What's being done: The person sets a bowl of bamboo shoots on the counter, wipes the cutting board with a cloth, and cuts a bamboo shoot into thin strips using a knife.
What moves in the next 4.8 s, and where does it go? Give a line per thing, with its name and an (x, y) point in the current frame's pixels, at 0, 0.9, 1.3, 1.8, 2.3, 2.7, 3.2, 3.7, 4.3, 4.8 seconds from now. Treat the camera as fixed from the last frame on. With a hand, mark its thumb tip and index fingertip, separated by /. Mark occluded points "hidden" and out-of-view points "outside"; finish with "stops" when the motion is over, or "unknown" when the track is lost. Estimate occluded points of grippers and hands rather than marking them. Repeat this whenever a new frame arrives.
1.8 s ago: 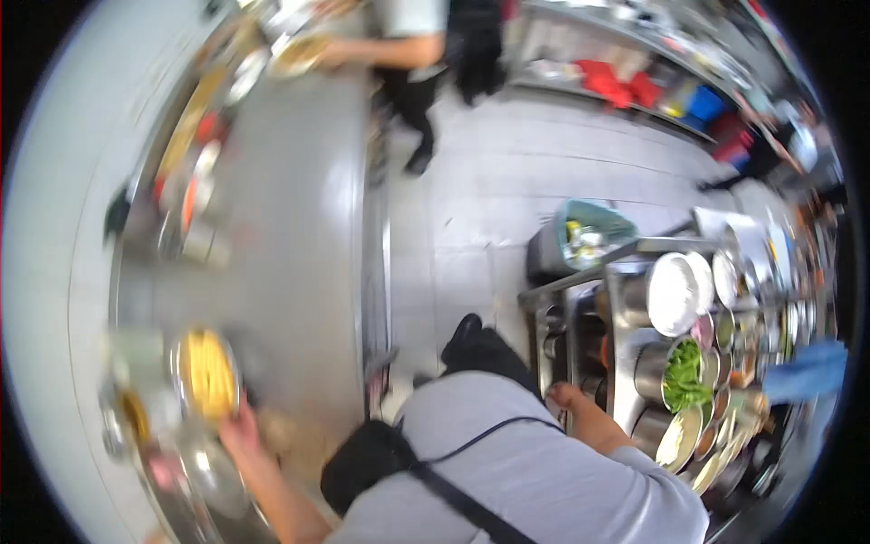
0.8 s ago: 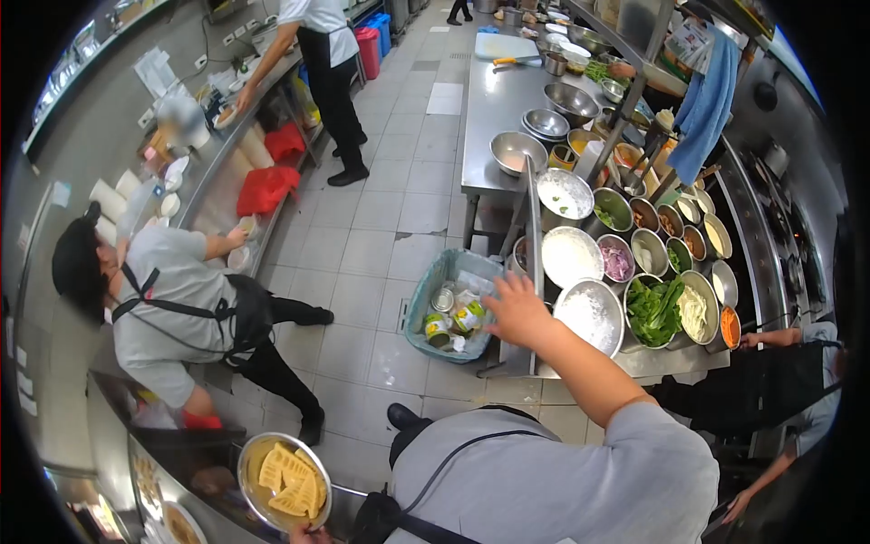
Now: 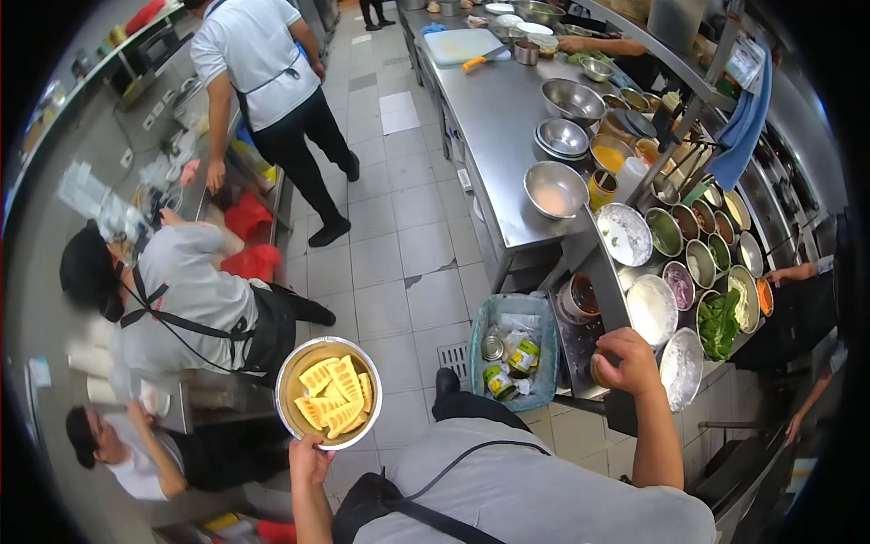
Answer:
steel bowl of bamboo shoots: (329, 393) (372, 129) (452, 106) (513, 89) (517, 80) stops
blue cloth: hidden (434, 30) (434, 30) (434, 30) (434, 30) (452, 35) (447, 38) (482, 44) (450, 55) (482, 34)
knife with orange handle: (485, 57) (485, 57) (485, 57) (485, 57) (485, 57) (485, 57) (485, 57) (485, 57) (487, 58) (452, 88)
left hand: (318, 432)/(320, 421) (340, 128)/(346, 133) (341, 102)/(342, 102) (295, 160)/(292, 165) (391, 40)/(393, 31) (457, 31)/(463, 28) (451, 32)/(454, 30) (485, 42)/(492, 40) (443, 49)/(449, 51) (477, 24)/(483, 27)
right hand: (598, 354)/(603, 343) (394, 141)/(393, 146) (453, 111)/(456, 114) (496, 88)/(495, 98) (496, 77)/(498, 94) (409, 101)/(422, 103) (357, 145)/(353, 159) (419, 149)/(420, 163) (462, 53)/(469, 53) (417, 81)/(425, 85)

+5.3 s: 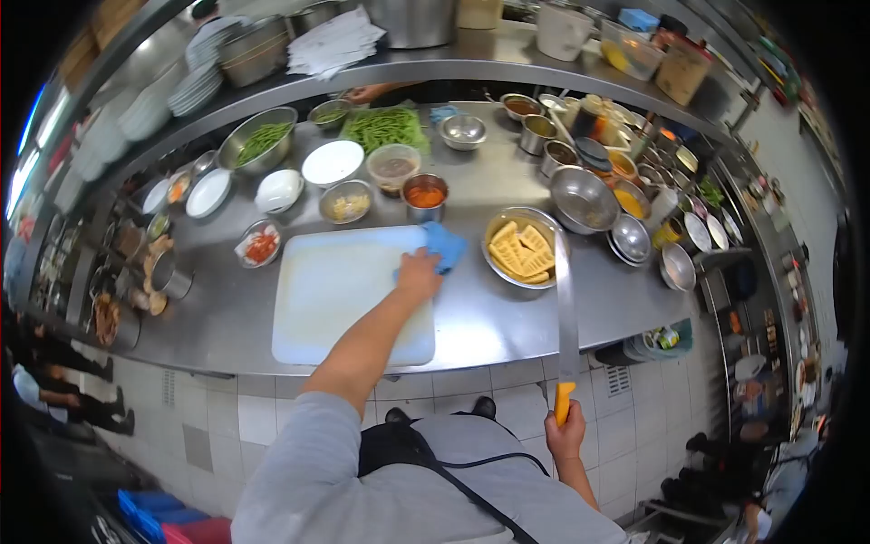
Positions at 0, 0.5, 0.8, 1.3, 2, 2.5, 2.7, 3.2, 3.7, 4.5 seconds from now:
blue cloth: (439, 248) (445, 245) (449, 305) (523, 315) (599, 312) (375, 306) (268, 311) (270, 266) (176, 349) (253, 320)
knife with orange handle: (567, 340) (561, 289) (568, 305) (649, 328) (658, 390) (609, 338) (547, 342) (471, 315) (455, 313) (244, 293)
left hand: (438, 275)/(440, 257) (451, 254)/(448, 241) (461, 332)/(453, 330) (549, 336)/(545, 311) (597, 340)/(611, 324) (369, 310)/(379, 290) (272, 314)/(275, 299) (271, 268)/(268, 255) (173, 340)/(166, 341) (231, 317)/(241, 313)
right hand: (552, 410)/(561, 403) (545, 366)/(552, 356) (571, 372)/(577, 364) (622, 378)/(632, 373) (619, 426)/(626, 423) (554, 384)/(563, 381) (491, 397)/(501, 393) (421, 392)/(431, 386) (428, 396)/(437, 389) (275, 348)/(278, 328)

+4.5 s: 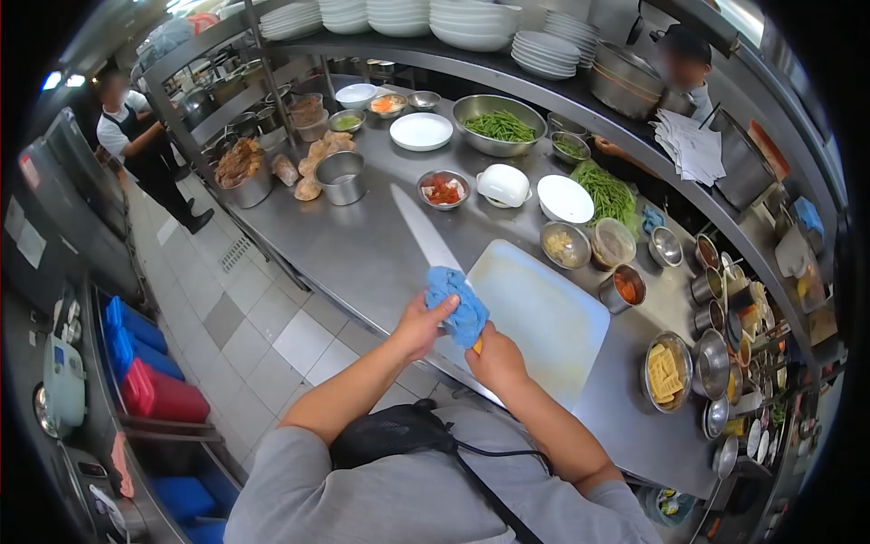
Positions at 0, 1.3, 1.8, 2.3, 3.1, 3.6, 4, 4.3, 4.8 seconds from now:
blue cloth: (457, 303) (402, 283) stops
knife with orange handle: (440, 261) (547, 330) stops
cylindrical steel pot: (341, 177) (341, 177) (341, 177) (341, 177) (344, 179) (301, 134) (300, 143) stops
left hand: (454, 293)/(455, 291) (409, 313)/(393, 271) (409, 312)/(394, 274) (359, 321)/(360, 315) (314, 170)/(315, 178) (289, 137)/(294, 139) (281, 141)/(280, 147) (288, 149)/(275, 147) (296, 146)/(294, 139)
right hand: (469, 347)/(483, 331) (546, 397)/(575, 379) (543, 413)/(563, 398) (553, 438)/(578, 430) (431, 409)/(442, 408) (398, 424)/(409, 427) (407, 411)/(419, 414) (414, 411)/(423, 416) (414, 441)/(422, 447)

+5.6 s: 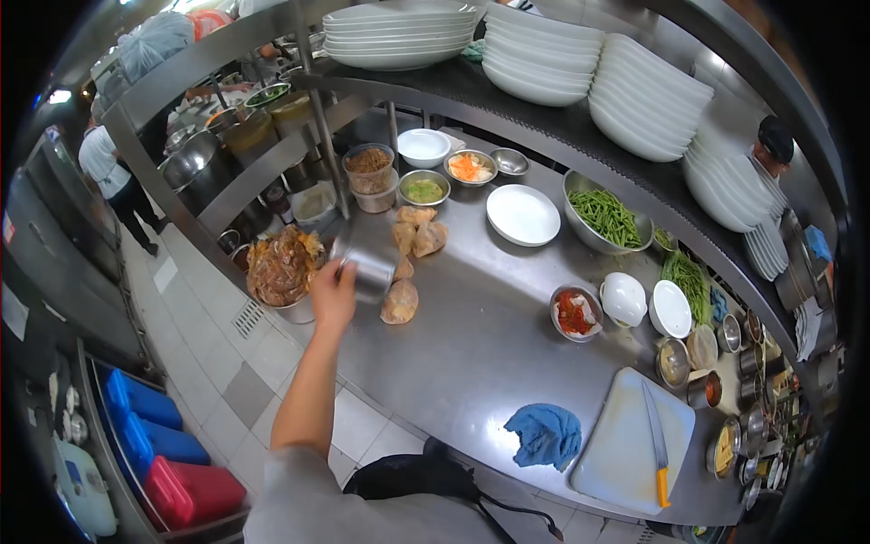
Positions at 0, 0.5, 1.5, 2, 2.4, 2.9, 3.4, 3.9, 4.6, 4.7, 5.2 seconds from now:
cylindrical steel pot: (363, 265) (360, 219) stops
left hand: (348, 261)/(347, 260) (381, 253)/(375, 239) (392, 263)/(388, 236) (419, 286)/(401, 255) (377, 198)/(366, 173) (441, 335)/(438, 296) (410, 487)/(381, 456) outside (417, 516)/(389, 487) (441, 507)/(417, 474) (698, 434)/(697, 408)
right hand: (535, 519)/(540, 520) (531, 532)/(534, 531) (521, 531)/(524, 529) (517, 533)/(519, 531) outside (669, 509)/(670, 506) (837, 309)/(836, 305) (827, 273)/(830, 259) unknown

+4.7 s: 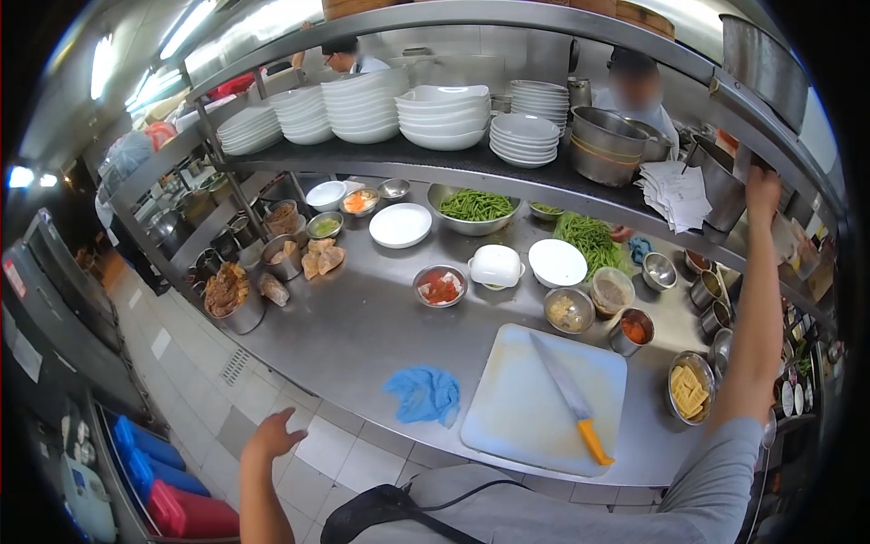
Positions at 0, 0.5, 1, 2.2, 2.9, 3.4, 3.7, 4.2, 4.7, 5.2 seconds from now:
white paper towel: hidden (458, 333) (487, 387) (497, 420) (637, 534) outside outside (741, 533) (789, 474) hidden
left hand: (306, 433)/(291, 407) (436, 313)/(473, 304) (494, 371)/(517, 367) (494, 409)/(523, 410) outside/(682, 542) outside/(719, 540) outside (741, 528)/(737, 529) (746, 497)/(744, 479) unknown
right hand: (753, 157)/(760, 159) (488, 358)/(488, 339) (489, 397)/(500, 336) (495, 424)/(486, 437) (666, 518)/(658, 505) outside outside (744, 531)/(750, 523) unknown

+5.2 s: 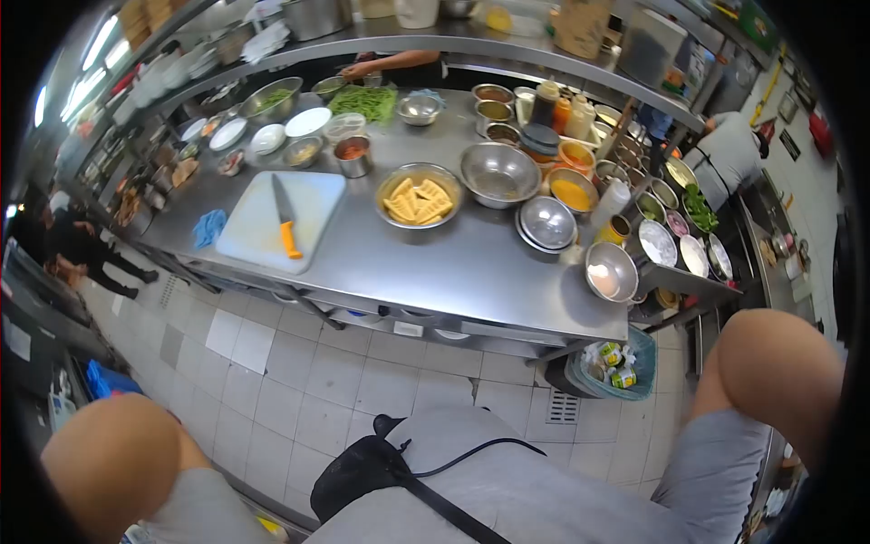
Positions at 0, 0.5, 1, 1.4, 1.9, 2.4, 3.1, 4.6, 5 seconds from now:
steel bowl of bamboo shoots: (419, 197) (419, 197) (419, 197) (419, 197) (419, 197) (386, 202) (361, 212) stops
blue cloth: (209, 227) (209, 227) (209, 227) (209, 227) (209, 227) (211, 225) (215, 225) (212, 232) (290, 228)
knife with orange handle: (284, 215) (284, 215) (284, 215) (284, 215) (284, 215) (284, 215) (284, 215) (334, 262) (357, 246)
tapered yellow bamboo shoot: hidden hidden hidden hidden hidden hidden (398, 223) (267, 190) (267, 190)

